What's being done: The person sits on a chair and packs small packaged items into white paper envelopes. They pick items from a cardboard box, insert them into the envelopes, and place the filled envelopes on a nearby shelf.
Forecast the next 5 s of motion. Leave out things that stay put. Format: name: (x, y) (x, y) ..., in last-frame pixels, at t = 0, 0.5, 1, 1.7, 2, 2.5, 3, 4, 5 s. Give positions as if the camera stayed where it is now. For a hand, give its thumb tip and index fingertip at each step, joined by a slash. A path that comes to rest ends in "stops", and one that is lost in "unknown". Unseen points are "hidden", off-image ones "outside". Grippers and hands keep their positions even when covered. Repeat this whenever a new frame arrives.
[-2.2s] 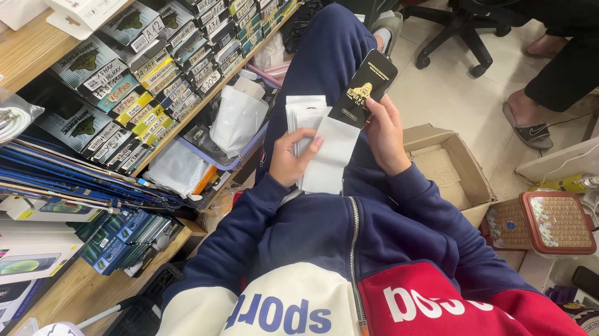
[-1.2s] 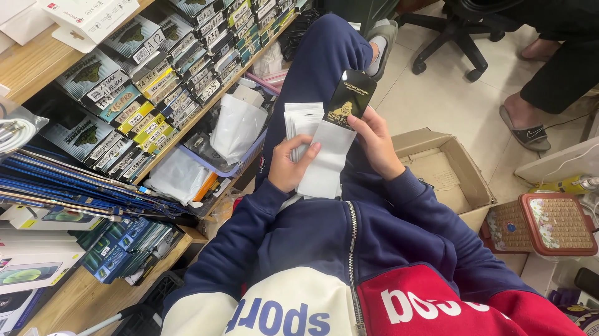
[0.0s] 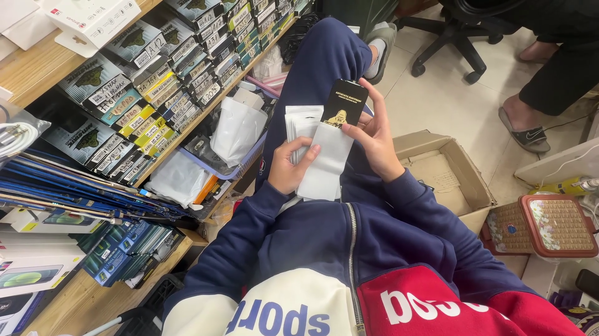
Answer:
white paper sleeve: (327, 161) (330, 152) (328, 151) (328, 151) (335, 142) (437, 137) (406, 186) hidden hidden
stack of white paper sleeves: (303, 139) (304, 140) (302, 141) (302, 142) (306, 144) (317, 151) (319, 151) (318, 153) (314, 151)
left hand: (320, 147)/(320, 147) (322, 149)/(319, 145) (321, 147)/(319, 144) (320, 147)/(318, 144) (313, 143)/(319, 140) (315, 142)/(327, 141) (317, 142)/(328, 143) (312, 149)/(328, 148) (321, 146)/(320, 124)
right hand: (342, 123)/(363, 76) (350, 116)/(365, 82) (346, 120)/(350, 93) (338, 131)/(337, 112) (344, 124)/(350, 103) (458, 140)/(465, 134) (409, 195)/(413, 192) (419, 88)/(411, 84) (349, 113)/(350, 103)

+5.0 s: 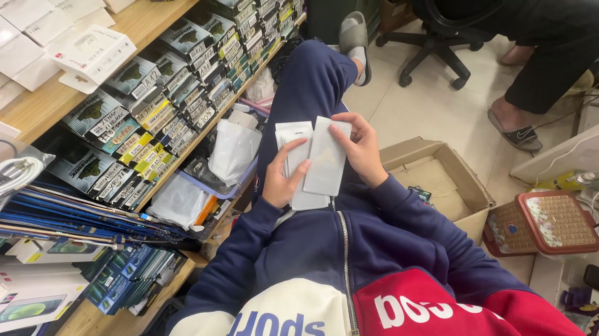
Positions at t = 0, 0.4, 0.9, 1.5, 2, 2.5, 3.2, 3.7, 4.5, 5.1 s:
black screen protector with gold print: hidden hidden hidden (332, 125) (355, 113) (326, 138) (318, 130) (322, 138) (322, 136) (318, 131)
left hand: (308, 159)/(305, 139) (320, 171)/(307, 155) (316, 167)/(311, 163) (314, 163)/(310, 168) (310, 160)/(310, 164) (310, 161)/(311, 167) (302, 155)/(306, 158) (304, 161)/(305, 167) (305, 158)/(306, 166) (302, 155)/(304, 161)
right hand: (333, 127)/(333, 118) (330, 127)/(326, 134) (323, 133)/(322, 139) (329, 120)/(327, 121) (370, 101)/(364, 107) (336, 123)/(344, 98) (311, 158)/(293, 150) (332, 130)/(335, 97) (323, 142)/(308, 126) (319, 147)/(307, 124)

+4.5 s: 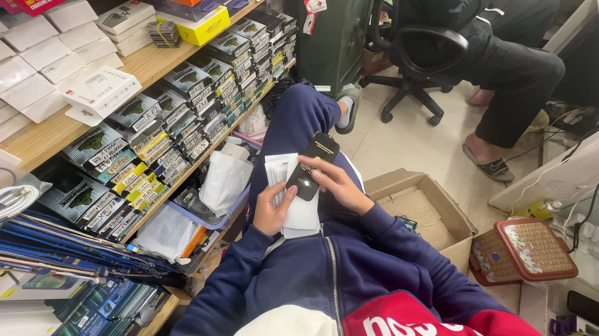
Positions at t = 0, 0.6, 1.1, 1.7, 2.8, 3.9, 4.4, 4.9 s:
right hand: (314, 173)/(300, 159) (310, 178)/(299, 156) (312, 173)/(298, 158) (308, 178)/(292, 167) (324, 165)/(327, 136) (319, 166)/(322, 133) (301, 192)/(288, 175) (322, 165)/(324, 135)

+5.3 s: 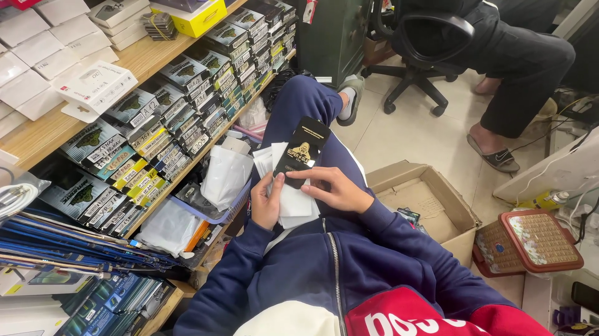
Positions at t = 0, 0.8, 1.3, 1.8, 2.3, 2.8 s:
black screen protector with gold print: (301, 152) (298, 150) (313, 159) stops
left hand: (280, 177)/(287, 183) (281, 172)/(289, 178) (294, 180)/(298, 186) stops
right hand: (299, 187)/(284, 172) (301, 188)/(286, 174) (324, 156)/(334, 123) (300, 190)/(284, 174) (323, 158)/(323, 130) (303, 185)/(287, 174)

